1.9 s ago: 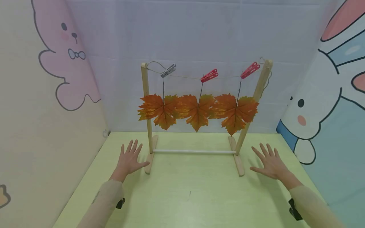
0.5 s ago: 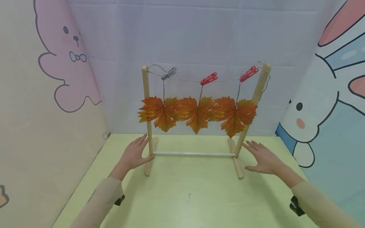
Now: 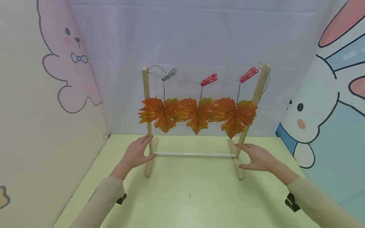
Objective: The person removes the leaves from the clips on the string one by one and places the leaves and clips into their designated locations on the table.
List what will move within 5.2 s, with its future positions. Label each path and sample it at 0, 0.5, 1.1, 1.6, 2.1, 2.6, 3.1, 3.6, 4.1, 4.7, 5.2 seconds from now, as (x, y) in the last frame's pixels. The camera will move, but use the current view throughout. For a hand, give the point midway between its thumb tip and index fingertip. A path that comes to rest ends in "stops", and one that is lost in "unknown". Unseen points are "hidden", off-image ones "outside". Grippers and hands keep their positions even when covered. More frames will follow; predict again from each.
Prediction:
left hand: (153, 146) (156, 142) (158, 135) (159, 126) (163, 116) (162, 98) (163, 91) stops
right hand: (236, 155) (231, 151) (227, 144) (223, 137) (221, 131) (218, 130) (218, 125) (212, 116) (203, 105) (192, 83) (183, 77)

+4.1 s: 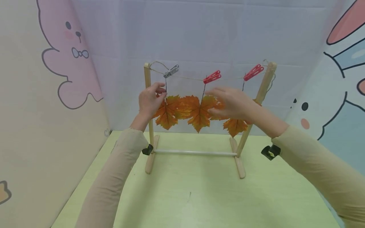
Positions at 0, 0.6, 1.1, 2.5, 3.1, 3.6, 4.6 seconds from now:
orange maple leaf: (167, 111) (166, 111) (165, 112) (166, 111) (165, 113) (162, 117) (157, 131)
gray clothespin: (171, 72) (171, 72) (171, 72) (171, 72) (171, 74) (173, 67) (172, 89)
left hand: (164, 89) (165, 90) (164, 90) (164, 90) (164, 91) (161, 95) (157, 107)
right hand: (206, 104) (194, 81) (185, 74) (172, 69) (173, 71) (175, 65) (174, 89)

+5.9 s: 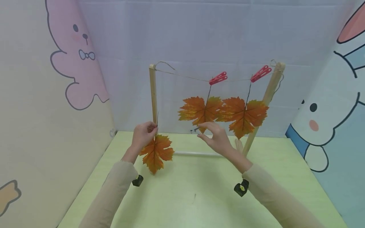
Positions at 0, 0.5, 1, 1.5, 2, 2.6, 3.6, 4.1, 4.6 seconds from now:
orange maple leaf: (154, 151) (149, 160) (144, 167) (139, 173) (134, 178) (131, 180) (120, 181) stops
gray clothespin: (196, 130) (199, 141) (210, 148) (219, 153) (224, 159) (229, 163) (231, 170) (232, 173) (234, 177)
left hand: (156, 128) (153, 136) (148, 143) (144, 148) (138, 154) (137, 157) (138, 162) (138, 165) (140, 167)
right hand: (197, 131) (202, 142) (213, 149) (222, 154) (227, 160) (232, 164) (234, 170) (235, 174) (237, 177)

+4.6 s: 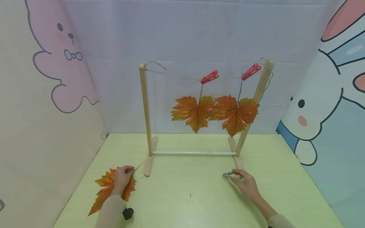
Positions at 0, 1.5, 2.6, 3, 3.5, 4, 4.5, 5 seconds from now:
left hand: (133, 170) (132, 169) (152, 146) (160, 136) (177, 127) (189, 116) (197, 101) (201, 96)
right hand: (231, 175) (232, 180) (227, 162) (218, 150) (213, 137) (211, 126) (209, 117) (210, 113)

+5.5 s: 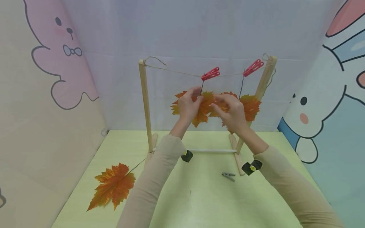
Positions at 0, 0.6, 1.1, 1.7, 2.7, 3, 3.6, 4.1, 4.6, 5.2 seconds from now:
orange maple leaf: (200, 108) (198, 111) (197, 111) (198, 111) (199, 112) (199, 112) (198, 112) (196, 117) (193, 121) (187, 128)
red clothespin: (210, 74) (210, 74) (210, 74) (210, 74) (211, 76) (211, 78) (212, 78) (218, 71) (217, 72) (216, 83)
left hand: (201, 91) (201, 93) (201, 92) (201, 93) (202, 94) (202, 94) (202, 95) (200, 101) (198, 106) (192, 112)
right hand: (212, 102) (213, 90) (216, 79) (217, 72) (215, 72) (215, 75) (217, 76) (223, 70) (224, 72) (222, 84)

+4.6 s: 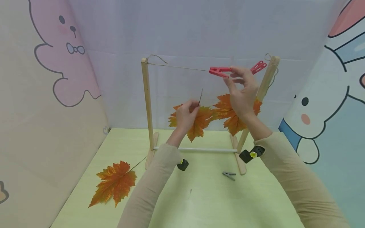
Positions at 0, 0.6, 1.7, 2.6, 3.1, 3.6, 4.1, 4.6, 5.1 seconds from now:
orange maple leaf: (194, 120) (189, 127) (177, 142) (170, 157) (163, 168) (159, 175) (157, 181) (155, 185) (156, 187)
red clothespin: (220, 72) (218, 82) (222, 113) (222, 134) (224, 141) (223, 145) (224, 148) (224, 150) (223, 152)
left hand: (199, 105) (193, 112) (181, 126) (173, 138) (167, 146) (163, 153) (162, 158) (160, 163) (160, 165)
right hand: (226, 71) (225, 83) (227, 115) (227, 136) (227, 142) (226, 145) (227, 148) (226, 151) (226, 153)

